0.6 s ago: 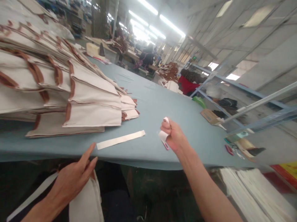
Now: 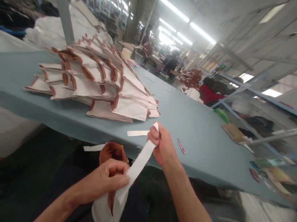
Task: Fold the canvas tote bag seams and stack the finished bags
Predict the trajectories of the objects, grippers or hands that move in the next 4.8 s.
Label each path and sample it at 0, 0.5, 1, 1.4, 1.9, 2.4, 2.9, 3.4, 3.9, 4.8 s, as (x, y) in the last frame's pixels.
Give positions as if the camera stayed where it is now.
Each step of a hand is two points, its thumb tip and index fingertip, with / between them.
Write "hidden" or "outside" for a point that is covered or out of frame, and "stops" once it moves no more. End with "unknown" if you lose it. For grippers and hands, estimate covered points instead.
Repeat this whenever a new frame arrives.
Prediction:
cream canvas tote bag with brown lining: (110, 182) (102, 190) (105, 195) (100, 197) (99, 192) (96, 204) (84, 213) (89, 201) (91, 199) (90, 205)
white fabric strip: (141, 160) (145, 174) (124, 207) (125, 193) (121, 192) (117, 184) (107, 191) (115, 189) (109, 195) (100, 196)
left hand: (131, 175)/(124, 185) (120, 185)/(108, 194) (129, 193)/(117, 207) (129, 179)/(118, 194) (123, 191)/(114, 205) (100, 175)/(103, 189) (87, 201)/outside (99, 200)/(91, 212) (104, 184)/(82, 216) (99, 186)/(79, 218)
right hand: (153, 116)/(157, 134) (171, 142)/(165, 151) (136, 183)/(136, 171) (125, 191)/(129, 178) (122, 192)/(121, 190) (124, 171)/(118, 182) (110, 175)/(107, 190) (118, 174)/(116, 186) (107, 191)/(108, 200) (102, 188)/(104, 199)

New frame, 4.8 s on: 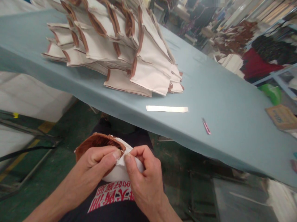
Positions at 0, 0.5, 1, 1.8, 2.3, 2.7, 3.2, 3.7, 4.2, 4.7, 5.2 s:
cream canvas tote bag with brown lining: (116, 163) (117, 161) (119, 158) (117, 154) (113, 155) (114, 157) (118, 162) (118, 165) (114, 162) (115, 152) (130, 170)
white fabric strip: (124, 160) (124, 157) (126, 156) (126, 158) (121, 161) (124, 178) (127, 172) (129, 179) (124, 176) (117, 167) (121, 183)
left hand: (123, 152)/(107, 174) (121, 147)/(110, 170) (123, 149)/(120, 164) (125, 154)/(125, 164) (119, 157)/(118, 170) (120, 168)/(118, 177) (120, 158)/(120, 174) (131, 163)/(124, 176) (122, 157)/(119, 168) (116, 151)/(116, 157) (119, 147)/(115, 160)
right hand: (126, 154)/(128, 163) (126, 151)/(128, 160) (128, 151)/(130, 158) (127, 151)/(128, 158) (119, 156)/(125, 162) (117, 160)/(125, 168) (124, 156)/(127, 164) (122, 158)/(127, 166) (121, 153)/(124, 164) (113, 156)/(122, 158) (128, 149)/(125, 142)

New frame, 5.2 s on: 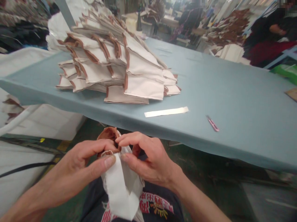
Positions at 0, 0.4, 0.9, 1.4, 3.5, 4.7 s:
cream canvas tote bag with brown lining: (125, 176) (125, 179) (119, 181) (119, 179) (126, 178) (125, 178)
white fabric strip: (117, 188) (109, 192) (104, 192) (112, 186) (132, 198) (132, 204)
left hand: (115, 156)/(114, 169) (111, 157)/(97, 173) (111, 157)/(97, 174) (114, 153)/(107, 168) (124, 165)/(117, 184) (138, 182)/(110, 198)
right hand: (121, 156)/(117, 150) (113, 156)/(115, 157) (120, 151)/(117, 158) (120, 154)/(121, 157) (141, 177)/(143, 181) (135, 185)/(143, 195)

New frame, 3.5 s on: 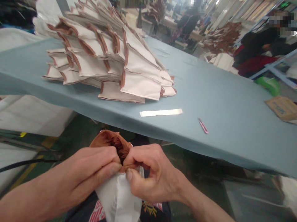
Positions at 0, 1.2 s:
white fabric strip: (123, 199) (123, 205)
left hand: (117, 165)/(107, 184) (130, 183)/(100, 199)
right hand: (134, 177)/(136, 181) (127, 186)/(135, 195)

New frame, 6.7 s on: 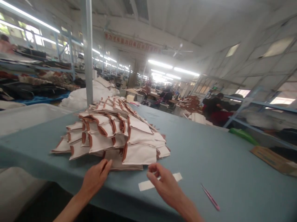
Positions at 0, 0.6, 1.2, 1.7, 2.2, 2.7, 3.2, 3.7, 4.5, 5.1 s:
cream canvas tote bag with brown lining: (140, 143) (140, 144) (178, 171) outside outside outside outside outside outside outside
left hand: (111, 163)/(108, 164) (108, 165)/(110, 170) unknown
right hand: (147, 173)/(146, 172) (134, 131)/(136, 129) (196, 129)/(191, 138) (159, 210)/outside outside outside outside outside outside outside

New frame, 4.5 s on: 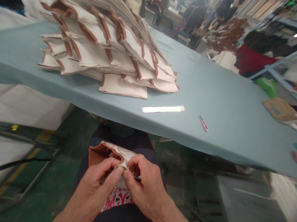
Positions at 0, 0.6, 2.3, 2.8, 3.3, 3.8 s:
cream canvas tote bag with brown lining: (116, 166) (120, 175) hidden (130, 147) (132, 144) (136, 144)
left hand: (122, 167)/(123, 179) (116, 158)/(110, 176) unknown
right hand: (123, 170)/(126, 173) (117, 180)/(122, 180) (147, 112)/(147, 106) (145, 119)/(148, 111) (147, 118)/(145, 119) (153, 115)/(149, 119)

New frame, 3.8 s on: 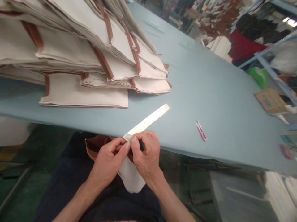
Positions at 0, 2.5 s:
left hand: (134, 143)/(130, 152) (120, 135)/(122, 145)
right hand: (135, 137)/(131, 143) (215, 98)/(214, 120)

